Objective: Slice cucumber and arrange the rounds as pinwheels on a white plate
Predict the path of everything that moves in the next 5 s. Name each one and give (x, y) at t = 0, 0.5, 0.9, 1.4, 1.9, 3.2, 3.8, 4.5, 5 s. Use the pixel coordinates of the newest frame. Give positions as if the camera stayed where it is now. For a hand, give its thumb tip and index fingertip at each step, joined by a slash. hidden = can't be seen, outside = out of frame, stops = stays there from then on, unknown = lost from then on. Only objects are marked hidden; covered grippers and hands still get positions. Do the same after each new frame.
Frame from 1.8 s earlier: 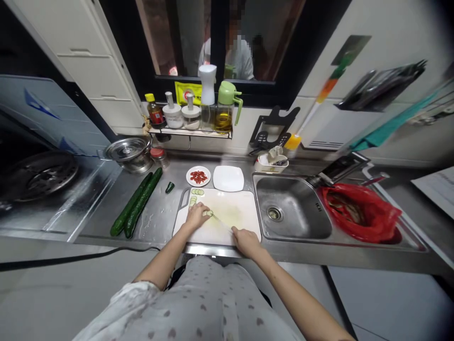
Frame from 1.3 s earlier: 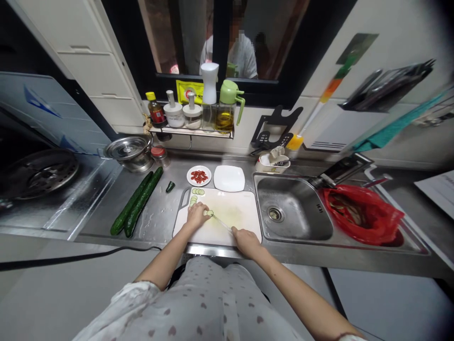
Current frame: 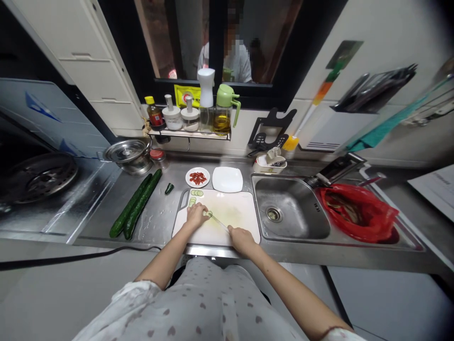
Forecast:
small kitchen knife: (223, 224) (222, 223) (222, 222) (222, 222) (229, 225) (233, 213) stops
cucumber slice: (209, 214) (209, 214) (209, 214) (208, 214) (209, 214) (206, 217) (191, 210) hidden hidden
left hand: (209, 216)/(207, 212) (209, 216)/(207, 212) (209, 216)/(207, 212) (209, 216)/(207, 212) (209, 217)/(207, 211) (205, 217)/(204, 217) (189, 209)/(190, 209) (192, 205)/(192, 205) (200, 194)/(200, 190)
right hand: (236, 235)/(231, 232) (234, 234)/(229, 231) (235, 231)/(229, 228) (237, 229)/(231, 226) (241, 234)/(239, 233) (239, 223)/(238, 222) stops

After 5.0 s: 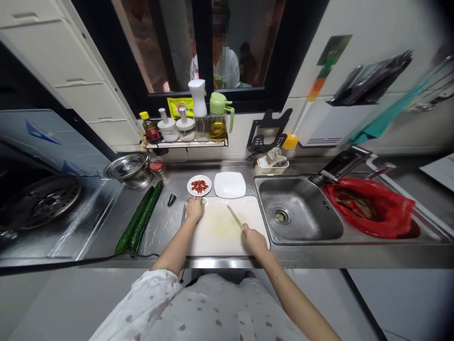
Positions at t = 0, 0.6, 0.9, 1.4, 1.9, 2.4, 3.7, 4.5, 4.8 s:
small kitchen knife: (238, 222) (238, 221) (238, 221) (236, 228) (232, 236) (231, 236) (231, 235) (229, 232) (229, 231)
cucumber slice: (204, 201) (205, 205) (215, 216) (216, 221) stops
left hand: (203, 203)/(203, 199) (203, 205)/(204, 206) (212, 215)/(212, 214) (212, 219)/(212, 218) stops
right hand: (246, 232)/(244, 231) (245, 232)/(244, 230) (246, 232)/(244, 231) (244, 236)/(245, 237) (244, 245)/(242, 245) (245, 249)/(241, 245) (245, 249)/(239, 243) (243, 245)/(236, 239) (244, 240)/(238, 237)

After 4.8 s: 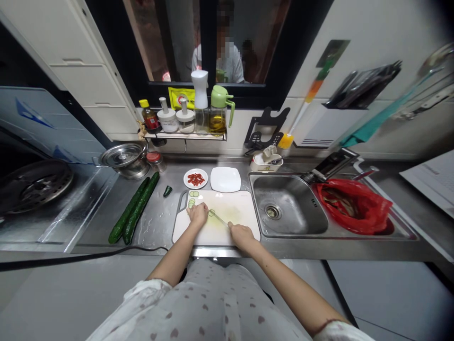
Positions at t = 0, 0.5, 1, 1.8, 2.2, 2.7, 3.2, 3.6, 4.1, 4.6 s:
small kitchen knife: (223, 222) (227, 225) (233, 219) (233, 213) stops
cucumber slice: (211, 213) (211, 213) (212, 212) (212, 212) (209, 216) (191, 215) (189, 215) (189, 215) hidden hidden
left hand: (208, 209)/(207, 210) (207, 209)/(207, 211) (208, 211)/(208, 211) (210, 211)/(210, 211) (207, 215)/(207, 216) (190, 215)/(189, 214) (186, 215)/(187, 214) (187, 213)/(188, 213) (195, 194)/(193, 192) (195, 194)/(195, 193)

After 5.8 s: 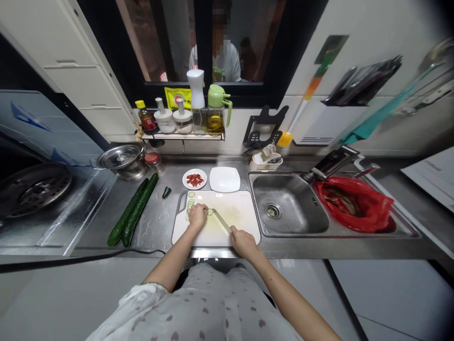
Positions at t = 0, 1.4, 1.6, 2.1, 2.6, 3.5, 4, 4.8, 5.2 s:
small kitchen knife: (225, 224) (220, 223) (220, 223) (222, 226) (221, 223) (224, 222) (230, 215) stops
cucumber slice: (210, 212) (210, 211) (210, 211) (210, 212) (210, 212) (211, 212) (210, 212) (202, 222) (190, 219)
left hand: (206, 211)/(208, 210) (204, 209)/(208, 211) (204, 209)/(208, 211) (207, 210)/(207, 210) (209, 211)/(208, 210) (208, 212)/(208, 210) (208, 212)/(209, 210) (201, 221)/(200, 221) (188, 218)/(187, 219)
right hand: (234, 234)/(233, 233) (232, 235)/(227, 231) (232, 235)/(226, 231) (234, 238)/(229, 233) (232, 235)/(227, 232) (234, 229)/(231, 227) (236, 225)/(236, 223) stops

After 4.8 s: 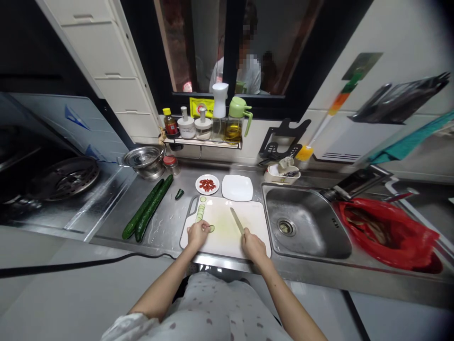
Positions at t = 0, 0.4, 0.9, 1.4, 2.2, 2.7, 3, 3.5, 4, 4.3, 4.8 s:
small kitchen knife: (239, 224) (239, 225) (239, 223) (239, 224) (239, 225) (239, 225) (239, 224) (235, 237) stops
cucumber slice: (211, 228) (199, 224) (197, 224) (197, 224) hidden hidden hidden hidden hidden hidden hidden
cucumber slice: (203, 199) (203, 199) (203, 199) (202, 200) (215, 209) (222, 222) stops
left hand: (210, 227)/(209, 227) (197, 223)/(197, 223) (195, 223)/(195, 222) (203, 200)/(201, 197) (213, 207)/(213, 206) (222, 220)/(224, 224) (221, 222)/(221, 218) (218, 223)/(220, 220) stops
right hand: (245, 236)/(244, 234) (244, 236)/(244, 235) (244, 236)/(244, 235) (244, 236)/(244, 235) (245, 236)/(244, 235) (245, 237)/(244, 235) (245, 236)/(244, 235) (243, 247)/(243, 247) (245, 249)/(243, 248) stops

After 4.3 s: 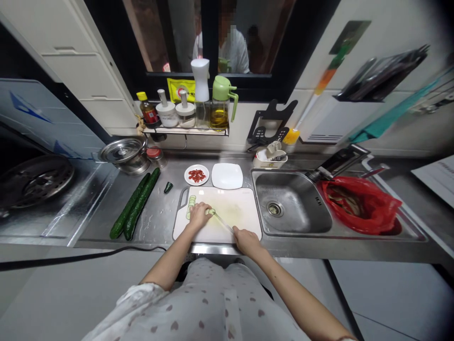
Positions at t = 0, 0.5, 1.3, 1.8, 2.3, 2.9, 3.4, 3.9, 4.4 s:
small kitchen knife: (226, 224) (225, 224) (223, 222) (227, 224) (226, 222) (227, 224) (224, 222) (228, 226) (230, 212)
right hand: (238, 235)/(235, 234) (238, 237)/(233, 233) (236, 234)/(231, 230) (240, 237)/(234, 232) (239, 235)/(232, 230) (240, 237)/(235, 233) (237, 234)/(232, 230) (241, 238)/(237, 236) (236, 223)/(235, 221)

